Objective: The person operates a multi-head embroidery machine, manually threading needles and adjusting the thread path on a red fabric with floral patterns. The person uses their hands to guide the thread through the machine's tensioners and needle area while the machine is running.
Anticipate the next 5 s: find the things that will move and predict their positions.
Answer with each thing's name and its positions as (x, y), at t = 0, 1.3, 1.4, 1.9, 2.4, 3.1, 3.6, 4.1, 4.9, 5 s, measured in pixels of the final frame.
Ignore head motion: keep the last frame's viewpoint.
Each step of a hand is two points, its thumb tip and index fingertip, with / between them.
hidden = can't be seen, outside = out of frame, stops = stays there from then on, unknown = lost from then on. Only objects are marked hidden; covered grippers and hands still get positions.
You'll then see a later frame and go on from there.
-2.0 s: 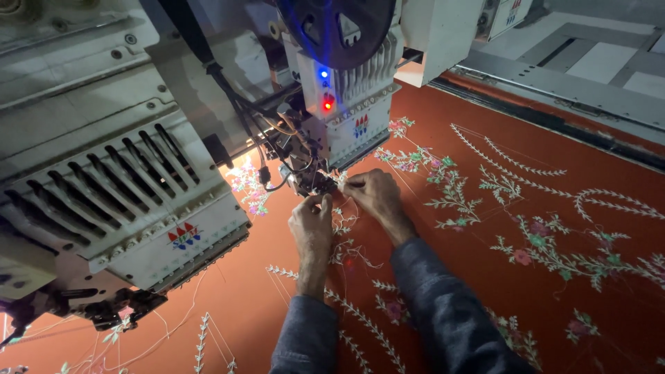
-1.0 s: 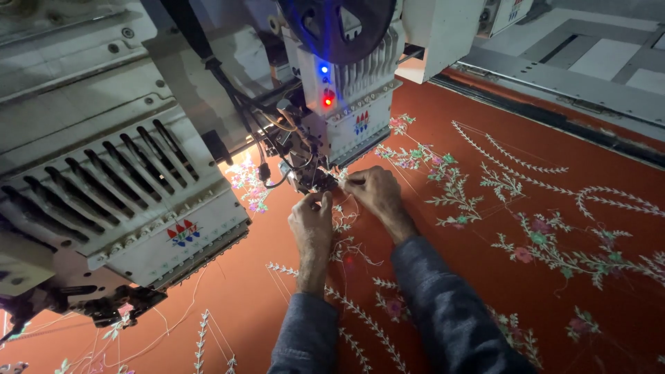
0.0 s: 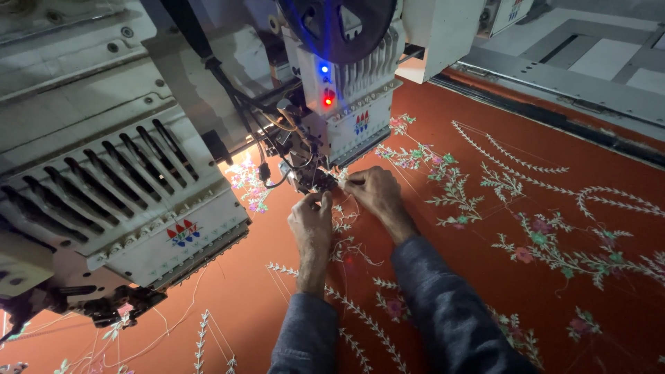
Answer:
left hand: (326, 194)/(329, 198) (328, 195)/(330, 198) (327, 195)/(329, 197) (328, 195)/(331, 198) (328, 195)/(331, 198) (326, 194)/(329, 197) (332, 189)/(336, 188) (330, 181)/(331, 184) (324, 186)/(327, 193) (327, 187)/(328, 193)

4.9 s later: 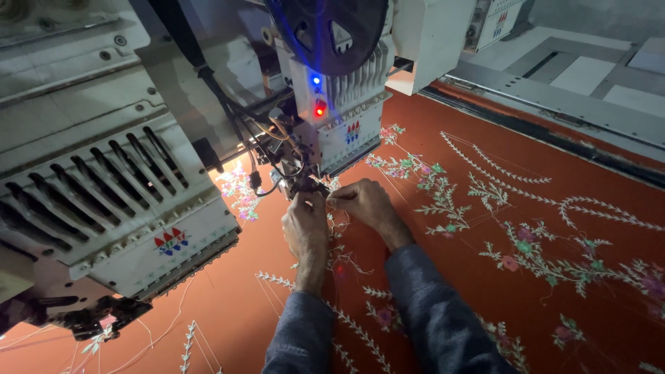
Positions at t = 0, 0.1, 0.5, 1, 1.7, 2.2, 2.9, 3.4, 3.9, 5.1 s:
right hand: (328, 203)/(328, 194) (326, 204)/(327, 195) (333, 197)/(334, 190) (335, 187)/(336, 183) (332, 190)/(335, 191) stops

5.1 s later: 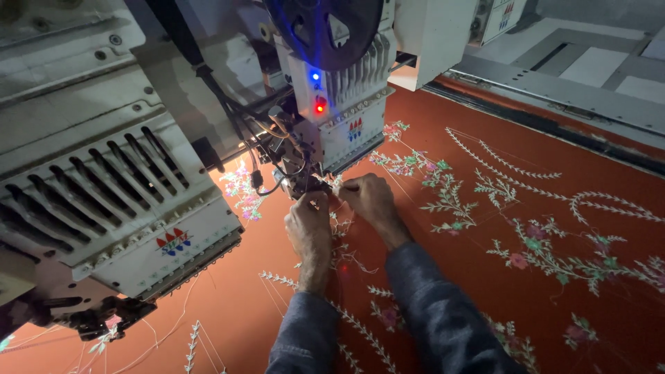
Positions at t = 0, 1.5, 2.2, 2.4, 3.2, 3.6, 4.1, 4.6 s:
thin white embroidery thread: (336, 192) (329, 196) (333, 205) hidden hidden hidden hidden hidden
left hand: (323, 196)/(327, 197) (320, 192)/(323, 197) (336, 216)/(337, 209) (344, 235)/(338, 219) outside/(352, 344) outside outside outside
right hand: (336, 186)/(339, 191) (332, 196)/(333, 193) (338, 215)/(333, 201) (347, 229)/(341, 213) (356, 342)/(358, 305) outside/(360, 349) outside outside

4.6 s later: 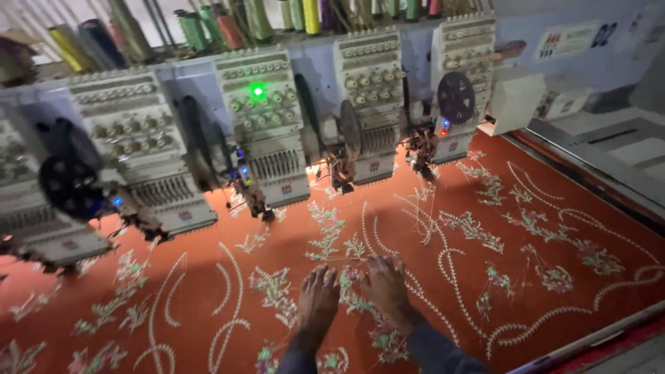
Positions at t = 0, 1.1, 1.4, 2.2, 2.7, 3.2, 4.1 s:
left hand: (337, 284)/(334, 270) (288, 323)/(278, 301) (294, 338)/(277, 313) (344, 274)/(331, 248) (392, 251)/(378, 227) (435, 239)/(425, 217) (452, 239)/(446, 218)
right hand: (362, 272)/(364, 259) (304, 307)/(302, 290) (326, 319)/(321, 296) (384, 265)/(384, 245) (420, 241)/(422, 221) (475, 229)/(479, 212) (493, 223)/(494, 206)

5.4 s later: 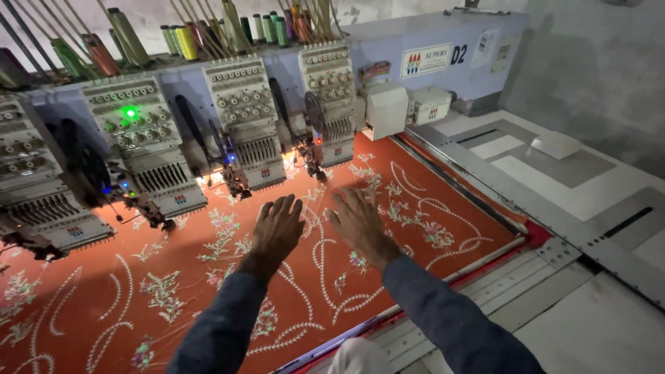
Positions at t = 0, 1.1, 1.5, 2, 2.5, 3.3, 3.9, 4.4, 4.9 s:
left hand: (303, 223)/(300, 202) (351, 226)/(345, 207) (345, 220)/(343, 200) (345, 214)/(341, 193) (342, 206)/(345, 186) (338, 187)/(339, 173) (345, 161)/(344, 153) (356, 188)/(358, 166) (364, 181)/(362, 170)
right hand: (330, 212)/(335, 196) (362, 217)/(366, 199) (363, 213)/(369, 195) (346, 204)/(354, 185) (348, 200)/(348, 179) (337, 188)/(338, 171) (349, 169)/(352, 159) (369, 169)/(367, 161) (378, 168)/(375, 157)

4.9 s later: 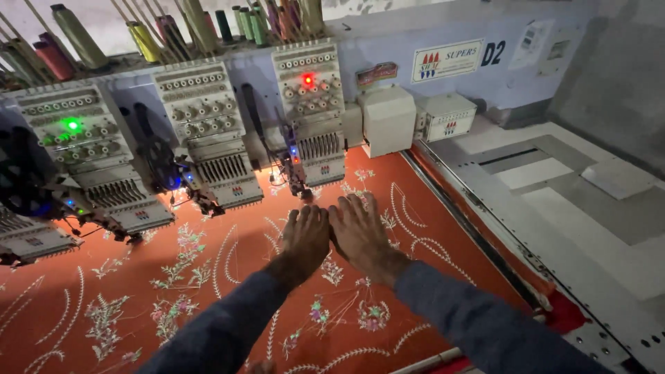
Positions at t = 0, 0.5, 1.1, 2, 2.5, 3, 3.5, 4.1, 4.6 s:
left hand: (327, 232)/(324, 218) (330, 194)/(327, 182) (324, 202)/(320, 187) (319, 198)/(315, 177) (304, 200)/(306, 186) (306, 199)/(309, 189) (306, 186)/(311, 183) (316, 188)/(317, 182) (314, 187)/(313, 176)
right hand: (333, 226)/(332, 211) (328, 193)/(333, 179) (323, 198)/(325, 181) (315, 179)/(317, 165) (311, 180)/(307, 168) (308, 180)/(305, 171) (312, 180)/(307, 166) (317, 173)/(317, 163) (315, 173)/(316, 163)

